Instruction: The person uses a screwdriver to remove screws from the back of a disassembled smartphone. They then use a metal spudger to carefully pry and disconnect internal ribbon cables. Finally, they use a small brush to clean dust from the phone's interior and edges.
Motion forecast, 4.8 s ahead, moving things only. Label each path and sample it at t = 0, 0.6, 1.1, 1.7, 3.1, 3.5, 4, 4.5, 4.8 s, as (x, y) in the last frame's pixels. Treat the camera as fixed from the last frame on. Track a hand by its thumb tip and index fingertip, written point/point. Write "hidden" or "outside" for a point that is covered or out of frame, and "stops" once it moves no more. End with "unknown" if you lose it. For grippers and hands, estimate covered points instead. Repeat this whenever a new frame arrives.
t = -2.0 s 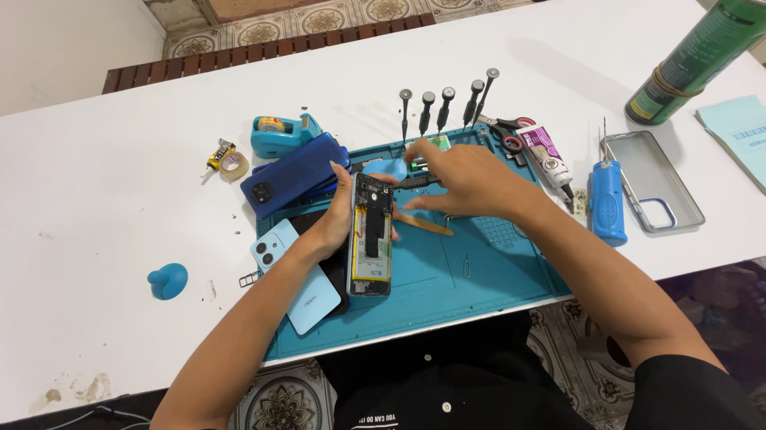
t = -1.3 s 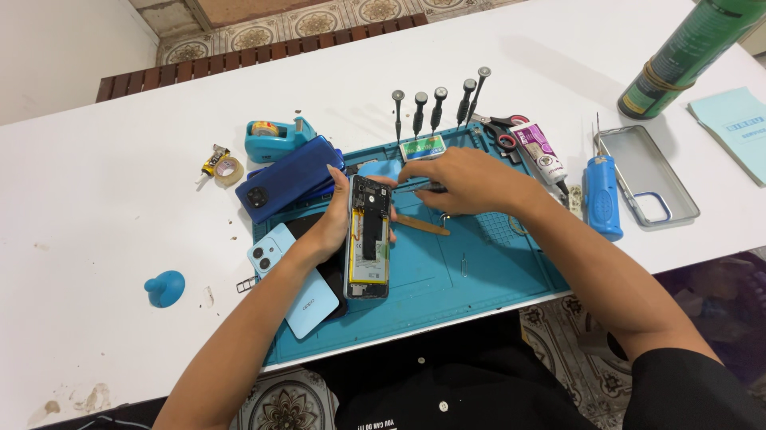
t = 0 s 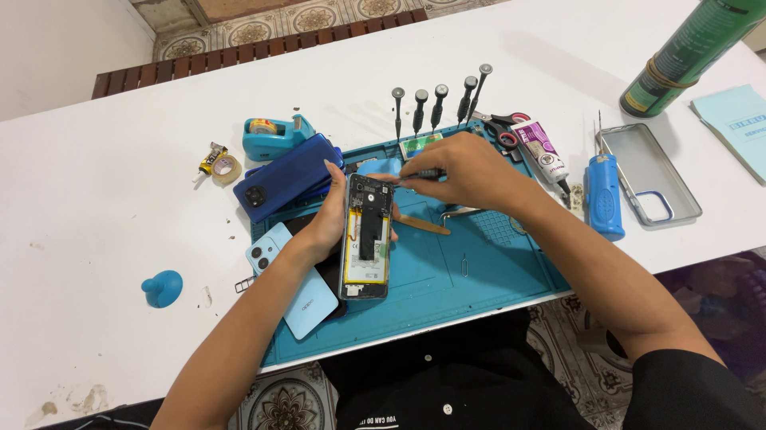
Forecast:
right hand: (409, 188)/(405, 178) (423, 187)/(408, 172) (411, 187)/(436, 187) (408, 191)/(416, 164) (419, 193)/(427, 169) (426, 194)/(429, 184) (421, 193)/(430, 185) stops

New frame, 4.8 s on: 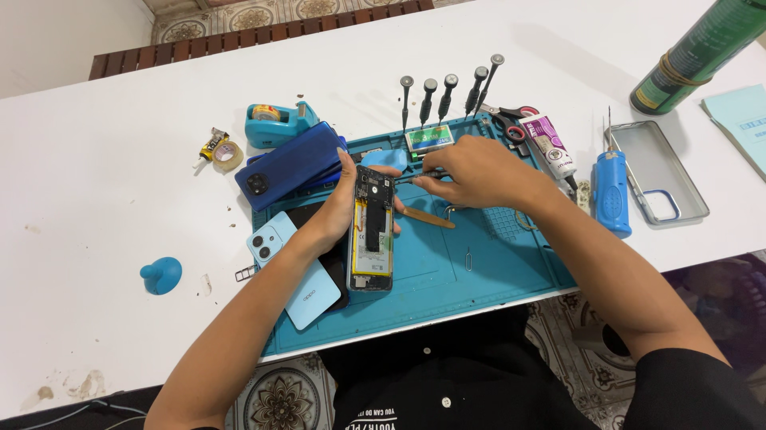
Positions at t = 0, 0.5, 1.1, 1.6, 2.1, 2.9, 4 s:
right hand: (419, 187)/(435, 182) (417, 174)/(435, 175) (422, 190)/(430, 166) (429, 187)/(440, 179) (424, 185)/(438, 181) (421, 186)/(426, 175) (422, 184)/(440, 181)

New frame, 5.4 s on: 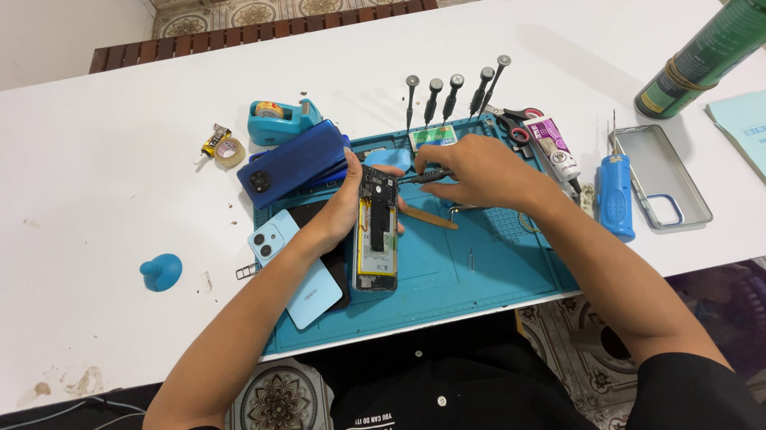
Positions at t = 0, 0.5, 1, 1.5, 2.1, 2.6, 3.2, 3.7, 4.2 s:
right hand: (427, 191)/(425, 172) (427, 191)/(425, 155) (431, 194)/(428, 161) (429, 190)/(428, 171) (405, 186)/(410, 172) (418, 180)/(420, 165) (419, 179)/(422, 168) (411, 171)/(430, 178) (420, 185)/(426, 168)

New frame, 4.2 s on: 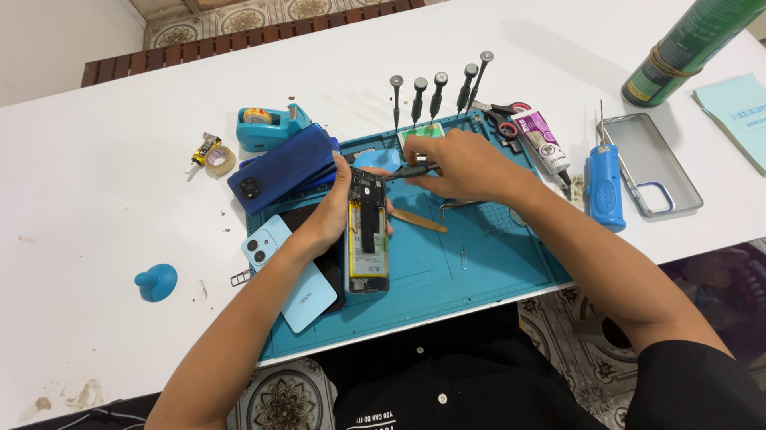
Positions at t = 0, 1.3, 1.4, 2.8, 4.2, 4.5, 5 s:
right hand: (413, 184)/(418, 166) (417, 190)/(420, 149) (412, 194)/(415, 155) (410, 170)/(439, 180) (403, 173)/(404, 167) (408, 162)/(417, 170) (411, 180)/(410, 163)

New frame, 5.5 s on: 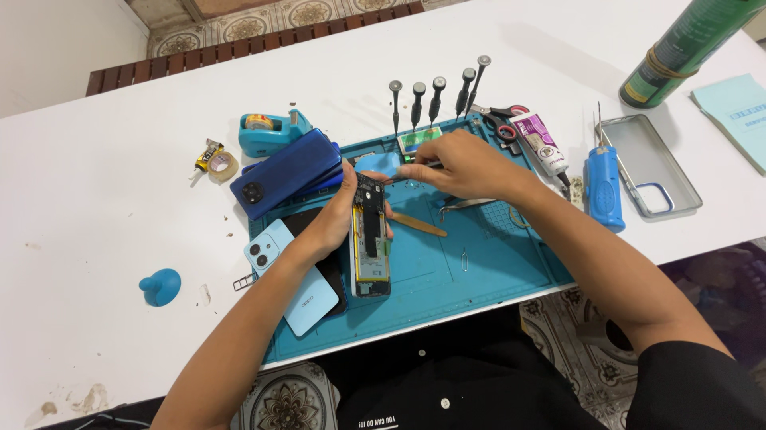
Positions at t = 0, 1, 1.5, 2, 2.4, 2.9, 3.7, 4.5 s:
right hand: (402, 176)/(421, 175) (408, 189)/(413, 159) (412, 185)/(410, 164) (402, 175)/(409, 162) (392, 177)/(389, 164) (390, 182)/(390, 168) (386, 185)/(400, 176) (395, 183)/(401, 156)

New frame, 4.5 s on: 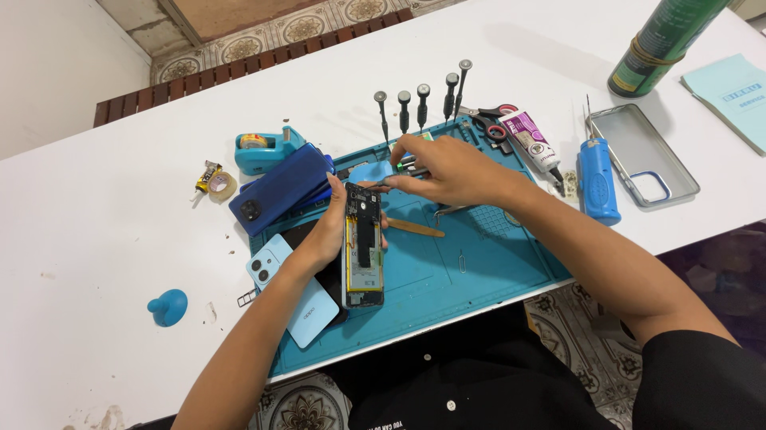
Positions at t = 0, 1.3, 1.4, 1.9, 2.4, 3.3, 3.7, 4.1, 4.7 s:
gray precision screwdriver: (406, 174) (398, 179) (399, 178) (394, 176) (390, 181) (403, 177) (399, 175) (404, 175) (433, 235)
left hand: (331, 167)/(396, 185) (324, 173)/(388, 186) (323, 174)/(389, 188) (327, 173)/(384, 188) (326, 181)/(389, 186) (334, 182)/(393, 190) (334, 181)/(394, 191) (340, 180)/(397, 191) (384, 215)/(392, 185)
right hand: (391, 189)/(396, 162) (396, 197)/(394, 179) (396, 194)/(404, 181) (385, 193)/(390, 185) (394, 188)/(382, 176) (398, 221)/(391, 151) (400, 177)/(402, 150) (416, 201)/(404, 151) (412, 221)/(442, 220)

